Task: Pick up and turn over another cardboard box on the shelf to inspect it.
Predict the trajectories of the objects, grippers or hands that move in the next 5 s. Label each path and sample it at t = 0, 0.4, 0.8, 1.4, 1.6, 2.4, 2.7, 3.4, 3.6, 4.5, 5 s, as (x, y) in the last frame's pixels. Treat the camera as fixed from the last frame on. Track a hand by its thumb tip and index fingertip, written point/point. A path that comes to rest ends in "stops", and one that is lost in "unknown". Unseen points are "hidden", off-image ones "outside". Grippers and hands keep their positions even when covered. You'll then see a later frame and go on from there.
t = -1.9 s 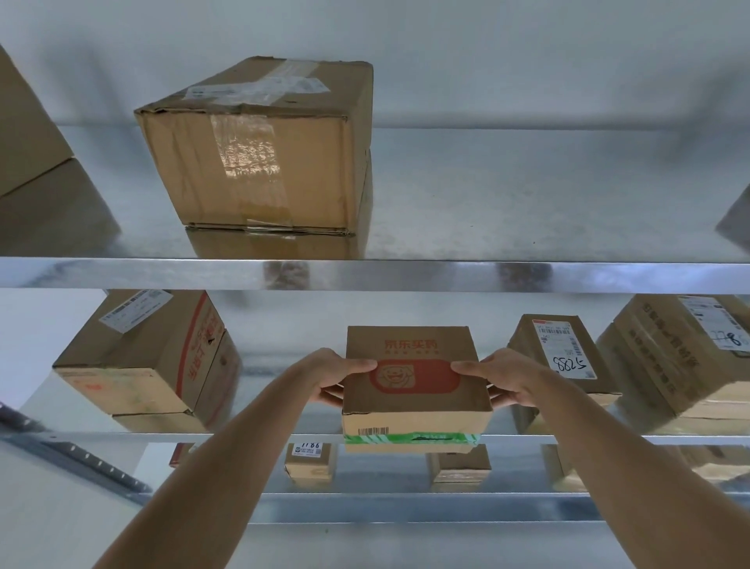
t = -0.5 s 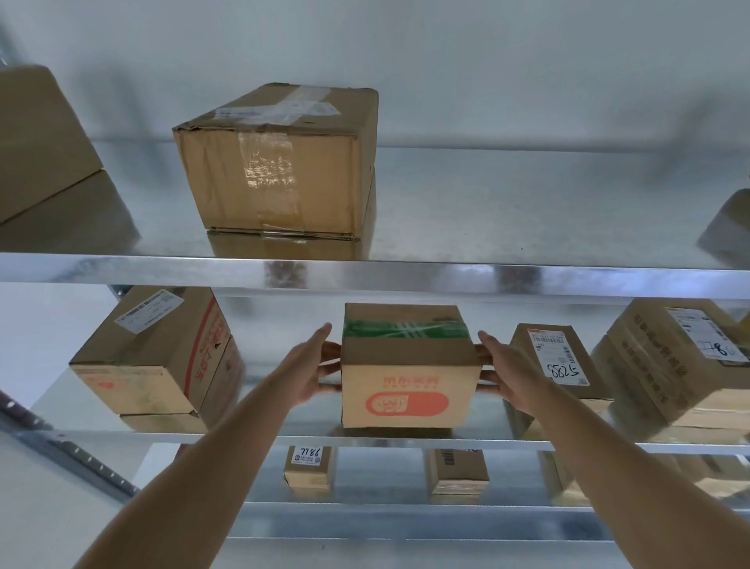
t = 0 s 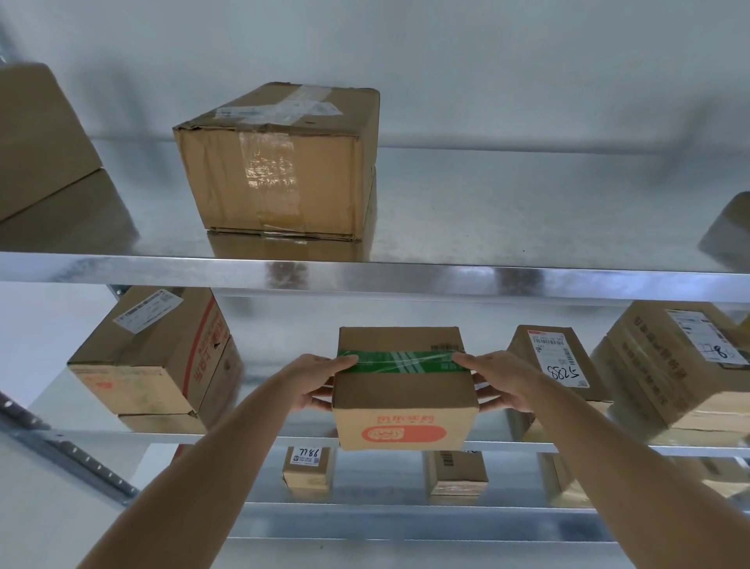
cardboard box with green tape and red logo: (404, 387) (406, 388) (406, 388) (405, 388) (405, 388) (404, 367) (405, 361) (401, 378) stops
left hand: (359, 367)/(349, 379) (365, 369)/(347, 380) (364, 369)/(350, 379) (362, 364)/(349, 379) (354, 358)/(349, 380) (323, 359)/(343, 378) (330, 321)/(349, 349) (358, 351)/(345, 368) (358, 349)/(345, 367) (358, 351)/(346, 366) (328, 359)/(347, 376)
right hand: (455, 361)/(458, 376) (451, 370)/(459, 382) (452, 369)/(457, 378) (450, 365)/(459, 382) (462, 357)/(456, 388) (484, 360)/(462, 374) (471, 324)/(458, 347) (447, 362)/(455, 371) (445, 360)/(455, 372) (445, 362)/(454, 372) (470, 371)/(452, 385)

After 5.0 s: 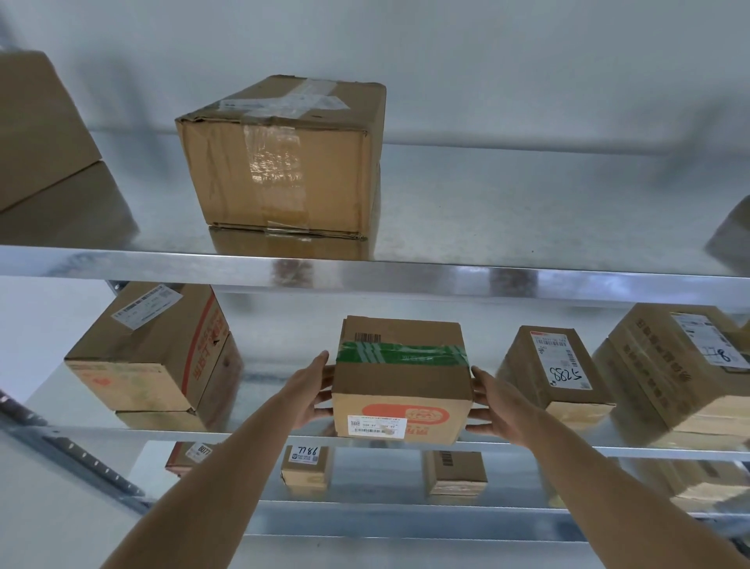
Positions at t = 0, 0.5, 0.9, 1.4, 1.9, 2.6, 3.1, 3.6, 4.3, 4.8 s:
cardboard box with green tape and red logo: (402, 379) (400, 371) (399, 363) (401, 363) (402, 366) (412, 370) (414, 366) (404, 366) (410, 370) (408, 353)
left hand: (329, 358)/(348, 375) (325, 340)/(345, 364) (333, 340)/(351, 365) (332, 349)/(353, 373) (328, 379)/(343, 408) (341, 320)/(365, 344) (348, 399)/(361, 440) (312, 366)/(338, 411) (317, 328)/(341, 356) (331, 334)/(358, 346)
right hand: (472, 372)/(454, 386) (471, 351)/(455, 378) (467, 352)/(451, 380) (466, 353)/(453, 377) (463, 316)/(444, 325) (485, 372)/(464, 389) (447, 300)/(438, 299) (446, 304)/(437, 311) (493, 360)/(470, 371) (475, 348)/(455, 357)

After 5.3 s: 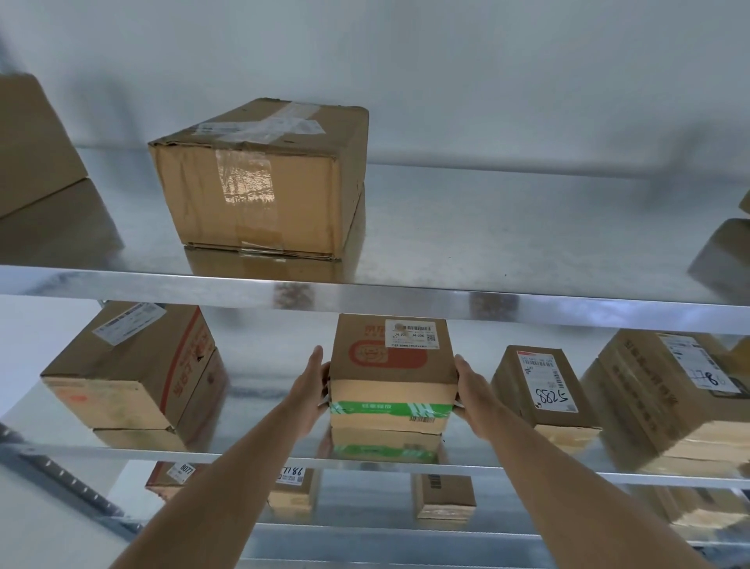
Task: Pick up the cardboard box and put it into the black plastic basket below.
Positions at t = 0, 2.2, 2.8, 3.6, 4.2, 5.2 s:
cardboard box with red stripe and tilted white label: (131, 365) (104, 362) (94, 368) (66, 379) (96, 387) (82, 382)
left hand: (321, 352)/(348, 366) (64, 347)/(89, 373) (42, 379)/(59, 388) (18, 390)/(49, 397) (54, 389)/(74, 370) (40, 376)/(66, 380)
right hand: (458, 361)/(436, 373) (152, 353)/(144, 362) (151, 385)/(140, 377) (122, 383)/(139, 379) (101, 410)/(165, 387) (143, 381)/(134, 384)

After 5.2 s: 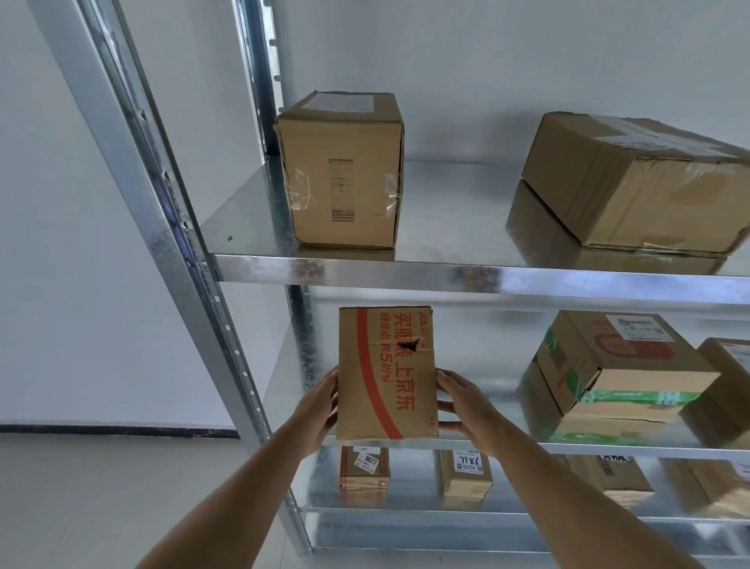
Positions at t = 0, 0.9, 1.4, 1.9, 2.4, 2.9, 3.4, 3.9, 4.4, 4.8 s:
cardboard box with red stripe and tilted white label: (388, 373) (387, 358) (373, 360) (388, 368) (389, 368) (383, 354) (387, 360) (479, 477) outside outside
left hand: (346, 368)/(362, 372) (369, 362)/(327, 345) (353, 350)/(344, 343) (358, 357)/(363, 359) (350, 371)/(370, 383) (346, 354)/(363, 364) (343, 348)/(362, 365) (413, 472)/(444, 487) outside outside
right hand: (438, 372)/(421, 375) (434, 370)/(426, 369) (418, 360)/(412, 370) (430, 379)/(412, 385) (430, 373)/(410, 374) (421, 355)/(403, 359) (426, 363)/(409, 369) (535, 460)/(512, 475) outside outside

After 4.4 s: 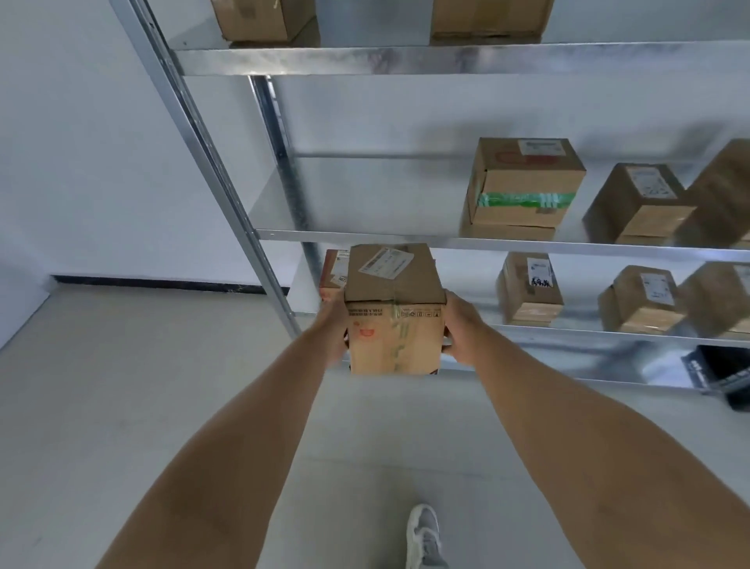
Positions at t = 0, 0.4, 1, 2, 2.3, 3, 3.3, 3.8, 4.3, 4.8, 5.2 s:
cardboard box with red stripe and tilted white label: (395, 309) (495, 362) outside outside outside outside outside outside outside outside outside
left hand: (358, 296)/(369, 304) (449, 335)/(463, 352) (726, 393)/(748, 415) outside outside outside outside outside outside outside outside
right hand: (433, 297)/(422, 306) (532, 355)/(520, 361) outside outside outside outside outside outside outside outside outside

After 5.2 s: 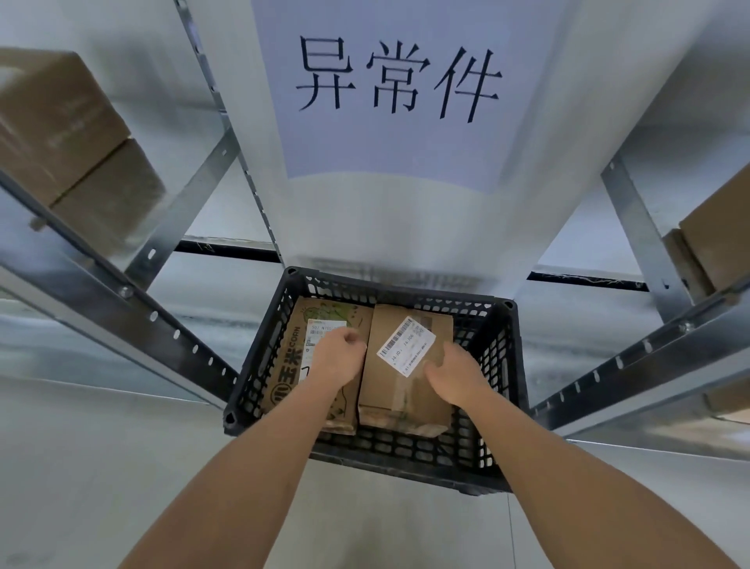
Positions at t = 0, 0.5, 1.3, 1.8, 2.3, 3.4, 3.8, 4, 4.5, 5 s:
left hand: (361, 344)/(358, 333) outside unknown
right hand: (428, 361)/(437, 357) outside unknown

